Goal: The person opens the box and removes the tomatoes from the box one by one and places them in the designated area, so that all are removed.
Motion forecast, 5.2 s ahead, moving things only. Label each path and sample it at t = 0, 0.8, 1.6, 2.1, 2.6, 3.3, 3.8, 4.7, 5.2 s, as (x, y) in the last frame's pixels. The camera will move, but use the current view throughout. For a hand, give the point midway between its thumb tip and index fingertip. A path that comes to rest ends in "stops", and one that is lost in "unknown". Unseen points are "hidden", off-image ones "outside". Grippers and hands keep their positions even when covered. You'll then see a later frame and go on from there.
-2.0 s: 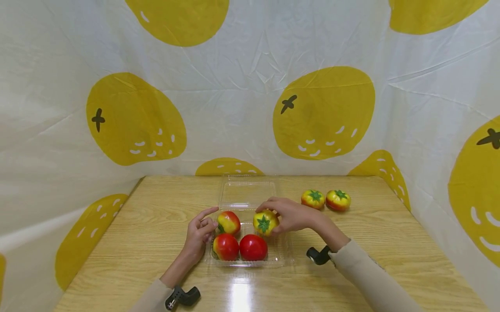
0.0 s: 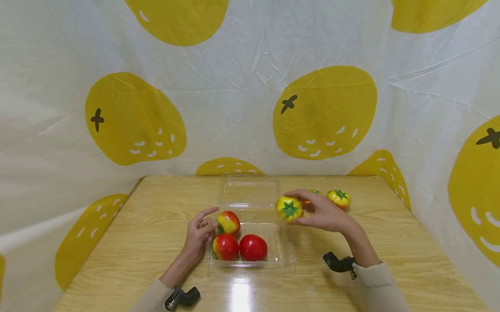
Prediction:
yellow and red tomato: (290, 208) (311, 199) (336, 192) (347, 191) (356, 189) (364, 192) (363, 195) (363, 199) (362, 200)
right hand: (294, 211) (317, 201) (342, 192) (354, 190) (365, 189) (372, 189) (371, 191) (374, 194) (373, 195)

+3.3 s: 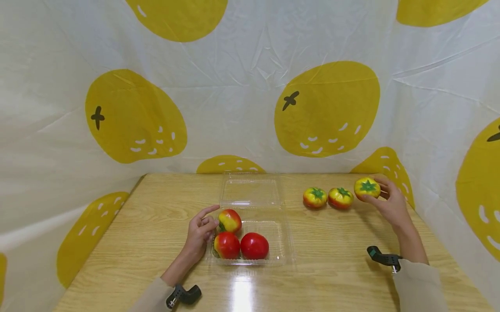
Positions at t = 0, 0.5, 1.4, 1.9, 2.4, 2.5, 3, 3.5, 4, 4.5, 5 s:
right hand: (375, 187) (374, 189) (376, 192) (376, 193) (377, 193) (377, 193) (378, 191) (372, 187) (354, 187) (336, 188) (315, 194)

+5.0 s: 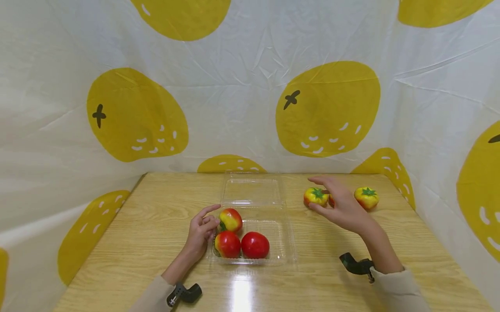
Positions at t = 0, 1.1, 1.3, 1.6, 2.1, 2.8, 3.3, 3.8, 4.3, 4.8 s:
yellow and red tomato: (255, 244) (255, 244) (255, 244) (255, 244) (255, 244) (255, 244) (256, 244) (257, 241) (258, 237) (258, 231)
right hand: (316, 194) (272, 216) (266, 219) (260, 227) (254, 235) (250, 242) (251, 242) (257, 244) (259, 242) (258, 235)

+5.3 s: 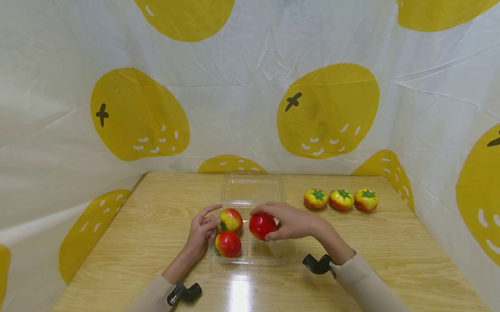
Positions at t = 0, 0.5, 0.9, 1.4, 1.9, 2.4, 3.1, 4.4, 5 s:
yellow and red tomato: (263, 225) (267, 220) (274, 217) (281, 216) (285, 215) (292, 213) (304, 205) (320, 202) (323, 204)
right hand: (263, 229) (269, 222) (276, 220) (284, 219) (288, 218) (295, 213) (310, 205) (325, 201) (330, 204)

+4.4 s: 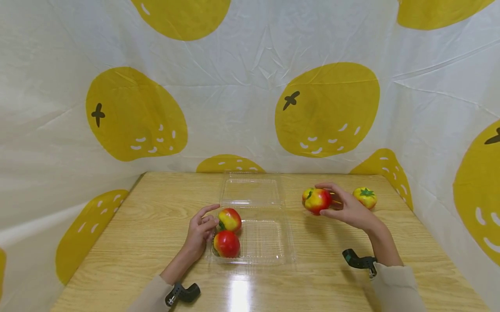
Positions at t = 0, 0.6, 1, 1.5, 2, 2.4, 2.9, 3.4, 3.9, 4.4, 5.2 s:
yellow and red tomato: (318, 201) (322, 203) (323, 205) (322, 208) (323, 211) (322, 213) stops
right hand: (324, 200) (328, 203) (328, 204) (329, 205) (329, 209) (329, 212) (331, 216) stops

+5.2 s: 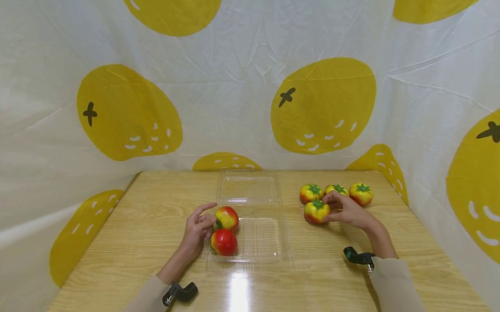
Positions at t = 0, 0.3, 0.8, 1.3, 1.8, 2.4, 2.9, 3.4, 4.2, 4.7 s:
right hand: (329, 212) (329, 211) (328, 211) (329, 211) (329, 211) (330, 207) (331, 201) (327, 197) (309, 199) (298, 200)

